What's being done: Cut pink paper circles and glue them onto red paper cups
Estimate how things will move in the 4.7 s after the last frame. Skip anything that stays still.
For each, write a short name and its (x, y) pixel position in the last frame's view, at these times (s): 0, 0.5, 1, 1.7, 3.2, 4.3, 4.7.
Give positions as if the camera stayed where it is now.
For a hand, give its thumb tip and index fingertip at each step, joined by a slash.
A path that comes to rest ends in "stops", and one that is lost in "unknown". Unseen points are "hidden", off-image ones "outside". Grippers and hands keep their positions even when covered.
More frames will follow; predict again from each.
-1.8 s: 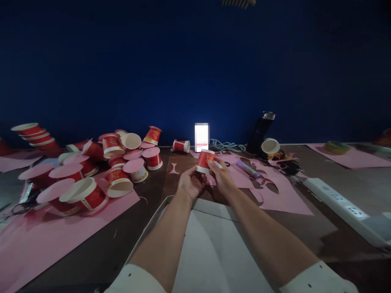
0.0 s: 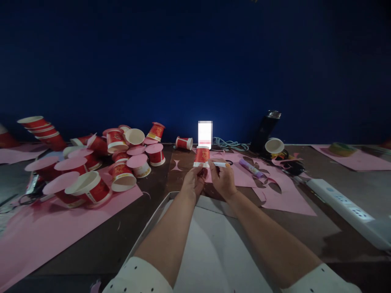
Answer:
left hand: (203, 165)/(200, 165) (202, 165)/(200, 165) (202, 166)/(200, 165) (202, 165)/(202, 164) (209, 165)/(209, 168) stops
right hand: (211, 163)/(207, 162) (210, 164)/(207, 162) (209, 164)/(207, 165) (218, 161)/(214, 153) (213, 163)/(210, 161) stops

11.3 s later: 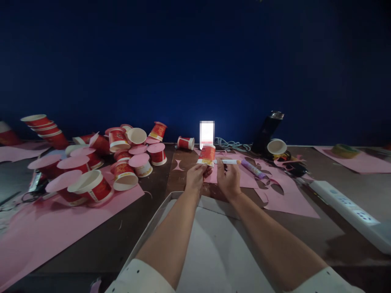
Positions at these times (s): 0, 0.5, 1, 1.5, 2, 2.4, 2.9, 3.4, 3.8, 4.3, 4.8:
left hand: (209, 162)/(207, 165) (212, 164)/(210, 167) (211, 164)/(208, 167) (215, 167)/(213, 171) (215, 167)/(214, 172) (213, 166)/(213, 171) (213, 165)/(212, 170) (211, 164)/(212, 168) (210, 164)/(211, 168) (212, 165)/(212, 170) (206, 162)/(207, 164)

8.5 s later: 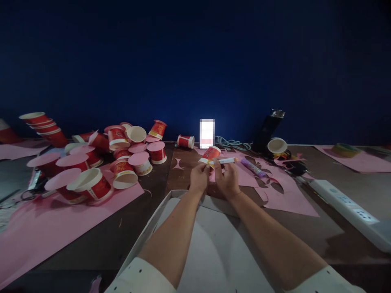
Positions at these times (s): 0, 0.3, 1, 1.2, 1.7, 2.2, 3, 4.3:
red paper cup: (210, 155) (210, 156) (209, 154) (209, 154) (210, 154) (209, 154) (207, 154) (219, 157)
white glue pen with orange end: (226, 160) (231, 160) (230, 161) (227, 161) (224, 162) (229, 160) (226, 160) (235, 161)
left hand: (212, 165)/(212, 171) (209, 163)/(210, 166) (207, 161)/(206, 163) (208, 162)/(207, 164) (209, 162)/(209, 165) (207, 161)/(206, 163) (204, 162)/(205, 162) (217, 165)/(217, 164)
right hand: (216, 161)/(213, 161) (220, 160)/(216, 157) (219, 160)/(215, 158) (217, 161)/(214, 159) (215, 162)/(211, 160) (218, 160)/(215, 159) (217, 161)/(214, 160) (229, 153)/(226, 151)

